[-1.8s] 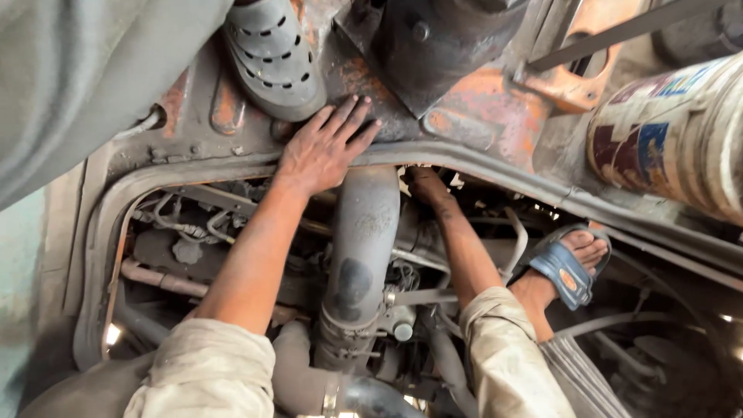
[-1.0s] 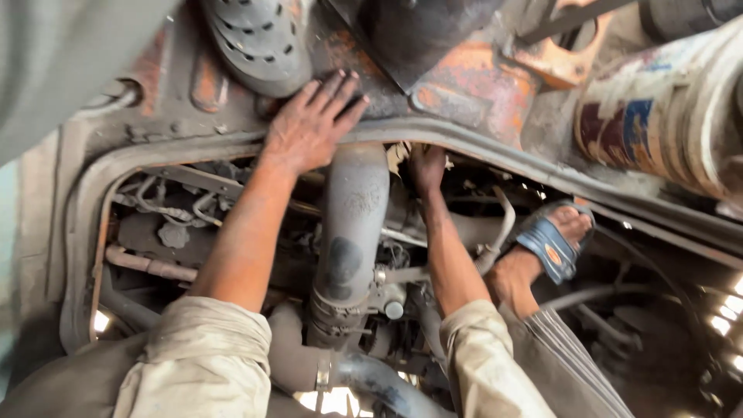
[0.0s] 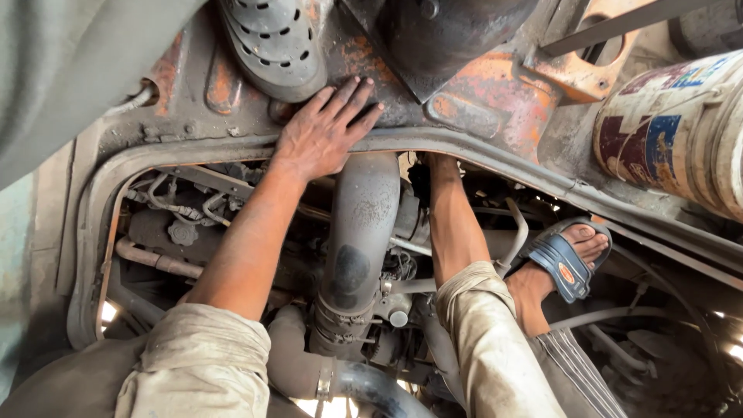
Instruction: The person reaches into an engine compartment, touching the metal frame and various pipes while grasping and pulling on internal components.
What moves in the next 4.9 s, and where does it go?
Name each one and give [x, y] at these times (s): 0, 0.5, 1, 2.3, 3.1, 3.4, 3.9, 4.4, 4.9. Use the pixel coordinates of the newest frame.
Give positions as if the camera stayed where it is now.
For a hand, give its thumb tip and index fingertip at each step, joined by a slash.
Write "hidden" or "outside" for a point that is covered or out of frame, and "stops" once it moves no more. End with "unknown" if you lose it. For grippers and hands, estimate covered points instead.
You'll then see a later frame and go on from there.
right hand: [426, 117]/[423, 121] [420, 130]/[426, 126] [410, 175]/[411, 174] [435, 134]/[430, 140] [413, 174]/[415, 176] [407, 169]/[405, 169] [423, 168]/[433, 169] [433, 138]/[428, 148] [440, 121]/[442, 121]

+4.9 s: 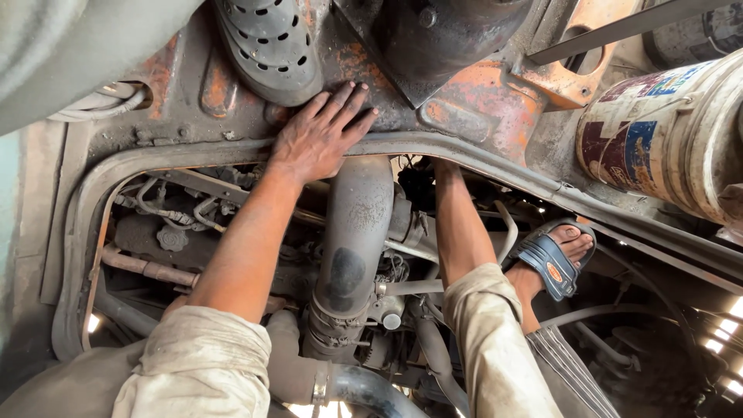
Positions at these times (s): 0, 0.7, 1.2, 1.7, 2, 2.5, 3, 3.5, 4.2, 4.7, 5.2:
right hand: [427, 121]/[430, 122] [420, 133]/[421, 118] [427, 111]/[433, 102] [421, 125]/[425, 125] [419, 143]/[425, 144] [384, 170]/[384, 160] [405, 164]/[402, 154] [406, 168]/[407, 165] [419, 149]/[422, 144] [409, 130]/[408, 134] [404, 133]/[403, 135]

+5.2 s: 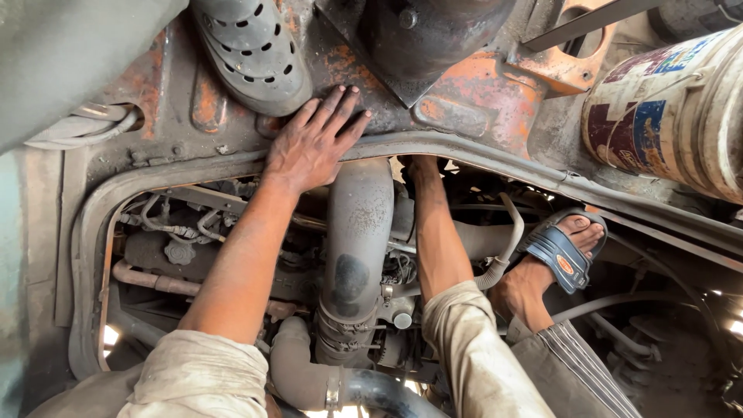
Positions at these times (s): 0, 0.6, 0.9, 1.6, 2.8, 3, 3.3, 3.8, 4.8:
right hand: [407, 130]/[406, 132] [401, 130]/[401, 130] [399, 126]/[401, 124] [422, 155]/[419, 154] [403, 123]/[401, 129] [398, 138]/[400, 134] [427, 150]/[417, 159] [428, 129]/[421, 133] [404, 128]/[398, 136]

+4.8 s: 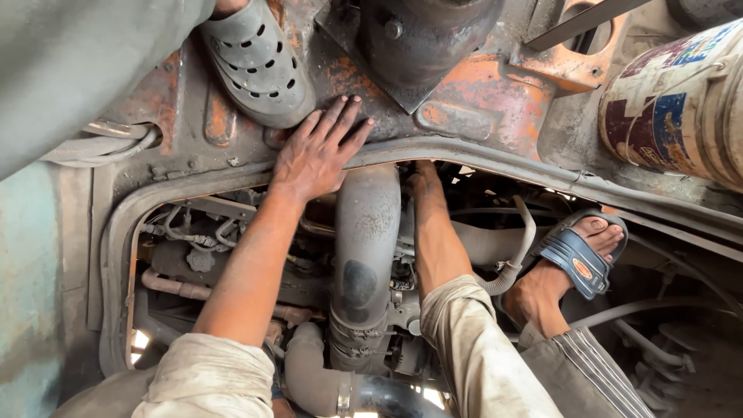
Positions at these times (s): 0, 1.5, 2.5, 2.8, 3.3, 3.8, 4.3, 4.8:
right hand: [413, 133]/[407, 141] [422, 136]/[415, 140] [419, 136]/[411, 137] [412, 132]/[404, 136] [417, 143]/[408, 143] [416, 146]/[411, 152] [407, 130]/[401, 133] [399, 167]/[398, 156]

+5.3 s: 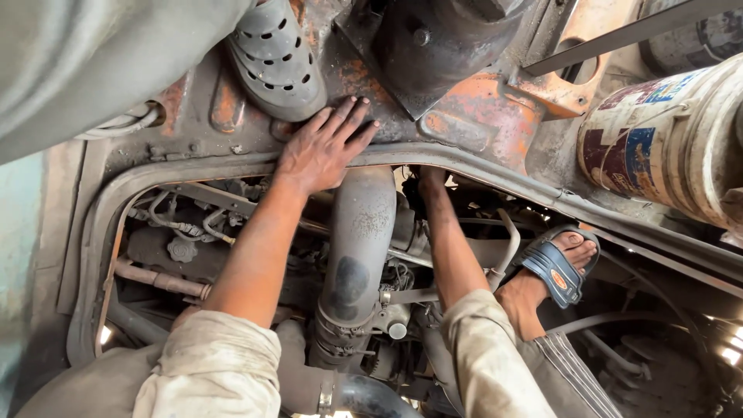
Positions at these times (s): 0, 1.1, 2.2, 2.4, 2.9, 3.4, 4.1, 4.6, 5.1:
right hand: [423, 146]/[418, 153] [397, 184]/[393, 161] [396, 176]/[404, 178] [402, 171]/[405, 180] [398, 185]/[398, 176] [419, 149]/[423, 138] [395, 191]/[397, 185] [405, 178]/[403, 172] [416, 154]/[416, 147]

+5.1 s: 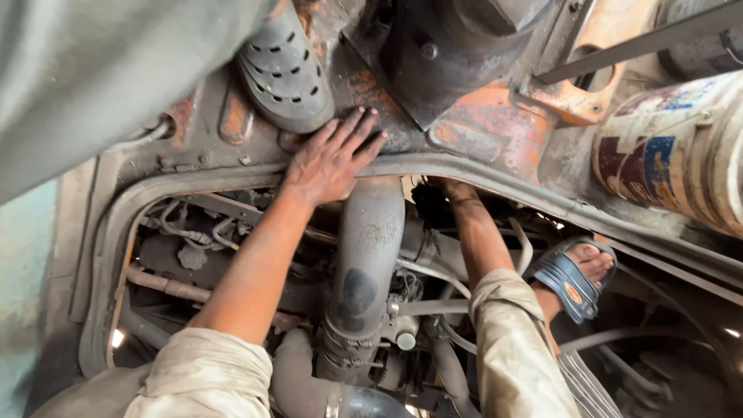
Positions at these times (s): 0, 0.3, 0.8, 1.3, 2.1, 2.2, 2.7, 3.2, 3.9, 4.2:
right hand: [423, 165]/[424, 158] [432, 164]/[431, 157] [406, 195]/[407, 190] [414, 190]/[413, 183] [412, 193]/[413, 193] [407, 201]/[409, 196] [426, 177]/[426, 161] [420, 182]/[423, 176] [422, 170]/[421, 163] [424, 169]/[425, 163]

